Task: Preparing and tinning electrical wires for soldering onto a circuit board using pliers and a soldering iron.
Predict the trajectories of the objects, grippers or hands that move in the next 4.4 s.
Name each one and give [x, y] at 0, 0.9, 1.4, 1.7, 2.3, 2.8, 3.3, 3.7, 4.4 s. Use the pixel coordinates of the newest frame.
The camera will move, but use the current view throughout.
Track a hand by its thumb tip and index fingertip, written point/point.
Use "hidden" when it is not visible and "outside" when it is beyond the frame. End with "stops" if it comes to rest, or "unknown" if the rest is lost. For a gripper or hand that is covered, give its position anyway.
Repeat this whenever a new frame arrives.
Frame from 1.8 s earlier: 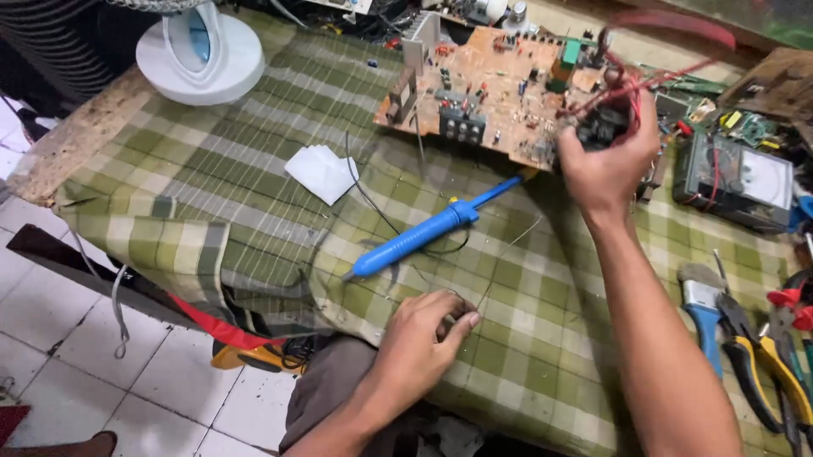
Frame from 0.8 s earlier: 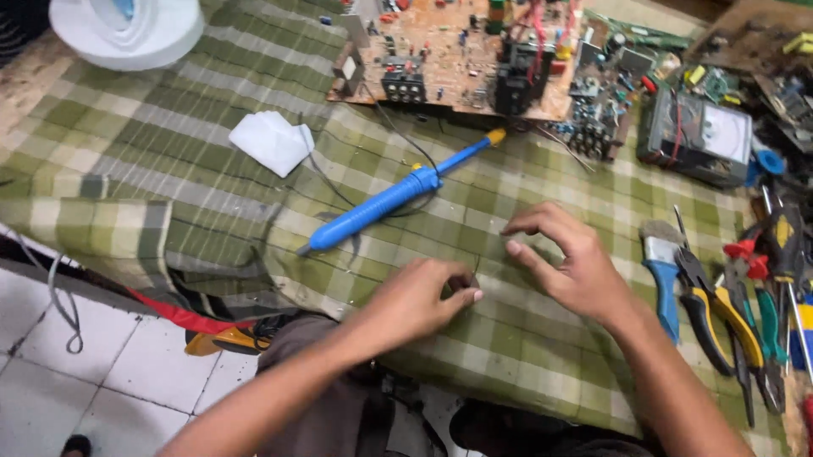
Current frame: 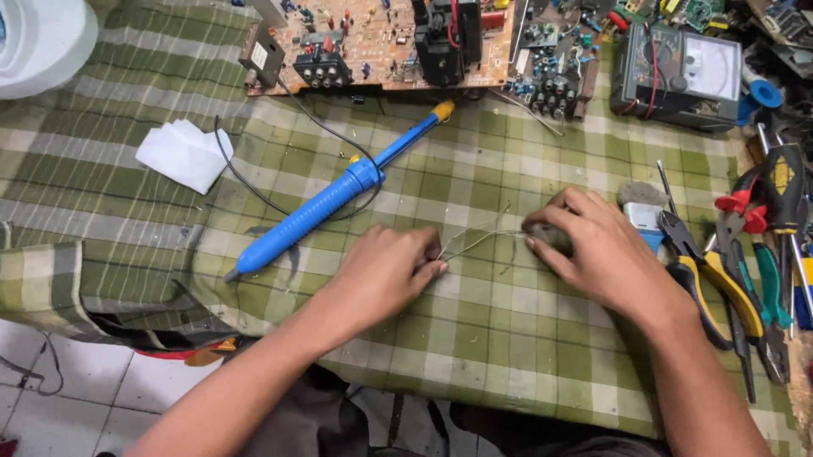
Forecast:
thin silver wire: [483, 235] [445, 227] [464, 202] [459, 204] [480, 253] [484, 253] [490, 254] stops
fine bare wire strand: [506, 234] [521, 255] [459, 221] [429, 205] [423, 222] [476, 242] [487, 252] [484, 233] [430, 319]
left hand: [440, 269]/[433, 264] [509, 266]/[504, 259] [450, 215]/[453, 229] [430, 224]/[426, 219] [421, 241]/[417, 232] [463, 251]/[469, 248] [475, 260]/[484, 254] [469, 246]/[484, 236] [466, 243]/[477, 230]
right hand: [531, 250]/[528, 226] [534, 263]/[532, 251] [533, 234]/[526, 209] [478, 255]/[450, 211] [508, 255]/[508, 244] [490, 250]/[484, 242] [497, 248]/[494, 246] [512, 241]/[503, 232] [491, 256]/[482, 239]

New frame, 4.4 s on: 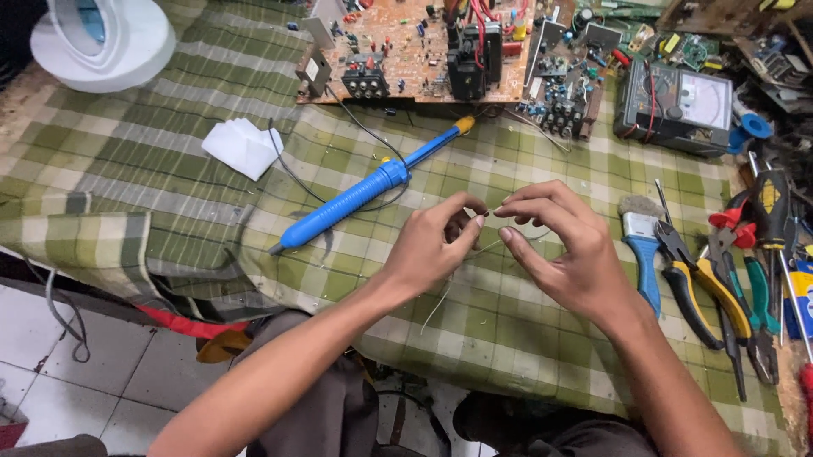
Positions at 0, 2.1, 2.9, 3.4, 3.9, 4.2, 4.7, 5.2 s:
left hand: [481, 225]/[492, 215] [446, 218]/[451, 211] [445, 215]/[449, 206] [435, 212]/[436, 211] [451, 212]/[455, 203] [459, 214]/[461, 208] [471, 222]/[470, 224] [518, 214]/[515, 216]
right hand: [504, 227]/[497, 211] outside outside outside [99, 446]/[148, 341] outside [582, 226]/[571, 197] [680, 271]/[711, 231]

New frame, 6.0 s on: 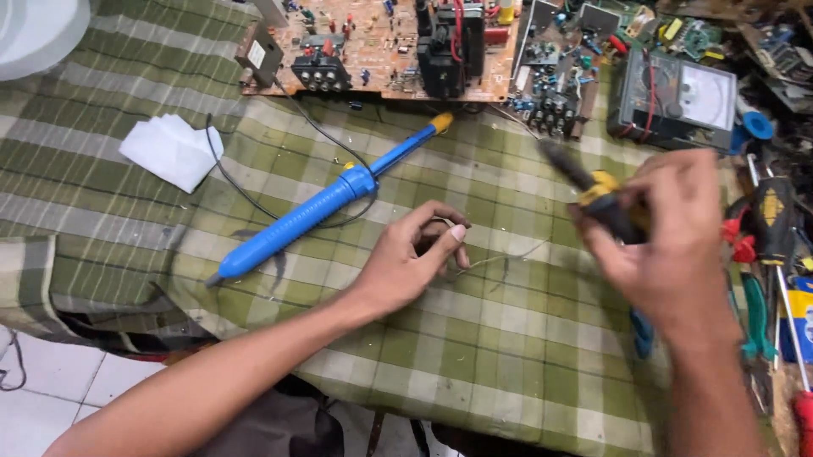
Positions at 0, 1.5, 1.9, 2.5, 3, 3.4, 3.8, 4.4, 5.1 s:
yellow and black cutting pliers: [603, 197] [541, 236] stops
left hand: [463, 233]/[467, 228] [482, 221]/[483, 222] stops
right hand: [587, 213]/[639, 198] [536, 257]/[562, 254] [533, 256]/[560, 255] [532, 258]/[558, 255] [531, 259]/[562, 262] [530, 258]/[563, 260] [532, 259]/[563, 261] [536, 262]/[555, 259] [536, 257]/[564, 261]

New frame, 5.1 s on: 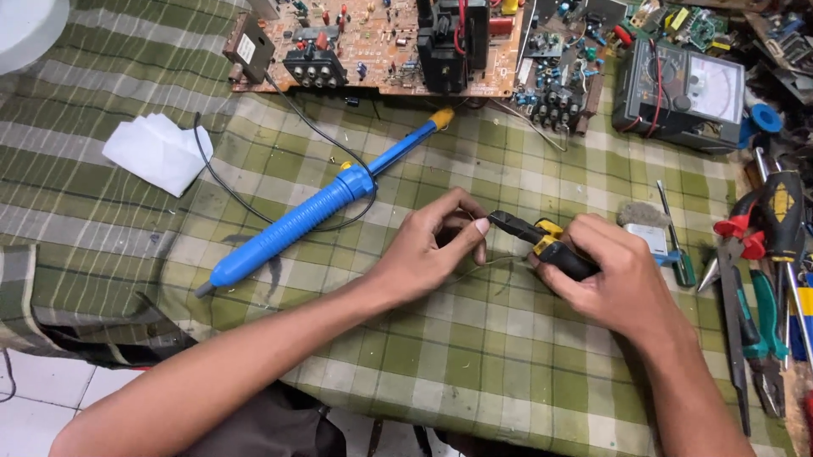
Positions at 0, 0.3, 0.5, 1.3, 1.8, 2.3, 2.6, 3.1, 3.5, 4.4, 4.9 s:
right hand: [543, 261]/[573, 265] [547, 270]/[573, 249] [545, 267]/[557, 220] [559, 269]/[559, 231] [566, 258]/[564, 215] [541, 260]/[573, 223] [537, 253]/[588, 259] [535, 256]/[583, 263] [532, 254]/[582, 263] [536, 259]/[581, 268] [542, 255]/[581, 266]

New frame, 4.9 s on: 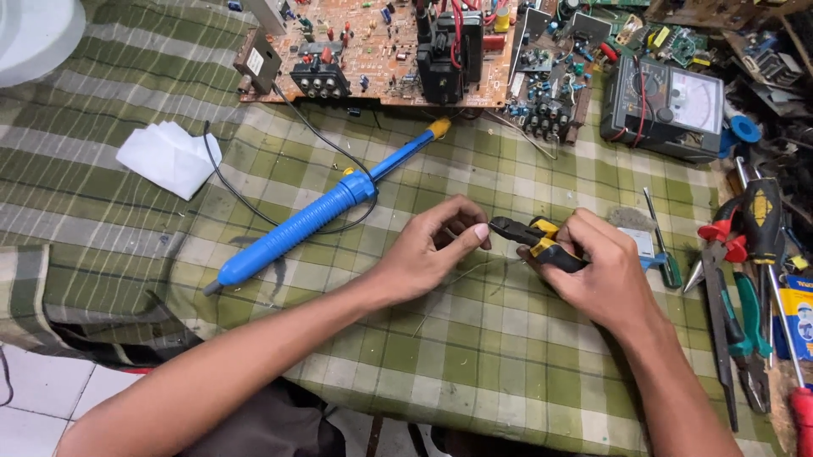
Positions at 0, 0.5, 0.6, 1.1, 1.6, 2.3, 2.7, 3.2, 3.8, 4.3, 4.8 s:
yellow and black cutting pliers: [542, 241] [533, 244] [533, 244] [533, 238] [523, 241] [555, 231] stops
fine bare wire strand: [488, 227] [476, 224] [475, 225] [467, 216] [469, 210] [497, 263] [496, 274] [505, 277] [506, 273] [506, 274] [512, 277]
left hand: [486, 230]/[488, 229] [472, 229]/[476, 230] [470, 231]/[472, 236] [466, 225]/[463, 233] [464, 221]/[466, 227] [488, 271]/[480, 272] [488, 287]/[483, 283] [477, 278]/[489, 280] [477, 279]/[494, 275] [481, 280]/[508, 277] [489, 276]/[489, 283]
right hand: [535, 254]/[571, 263] [537, 253]/[564, 261] [538, 254]/[563, 261] [544, 244]/[569, 259] [510, 258]/[549, 271] [510, 272]/[519, 247] [505, 275]/[513, 271] [513, 277]/[515, 274] [515, 279]/[514, 262] [516, 276]/[510, 273] [519, 280]/[515, 273]

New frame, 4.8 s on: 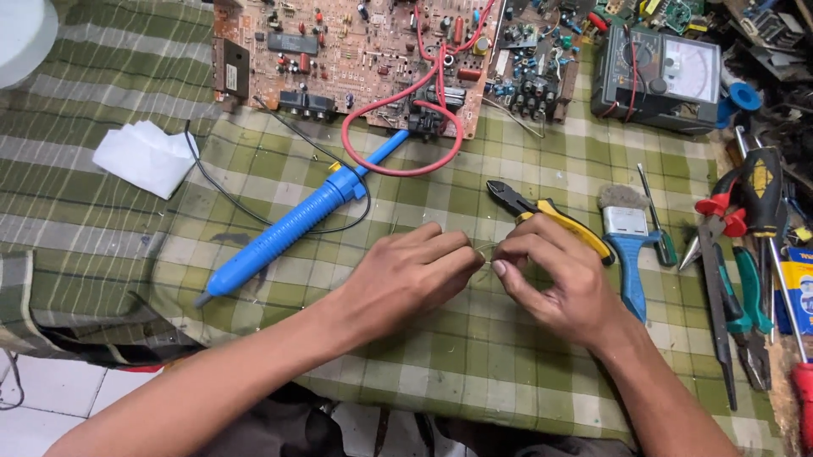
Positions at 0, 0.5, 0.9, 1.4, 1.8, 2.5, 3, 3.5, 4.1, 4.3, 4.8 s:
right hand: [496, 263]/[493, 256] [505, 250]/[507, 227] [502, 266]/[504, 226] [491, 263]/[491, 255] [493, 266]/[491, 258] [503, 263]/[502, 250] [497, 264]/[495, 258] [492, 261]/[494, 257] [492, 257]/[494, 256] [499, 256]/[503, 245] [495, 256]/[492, 260]

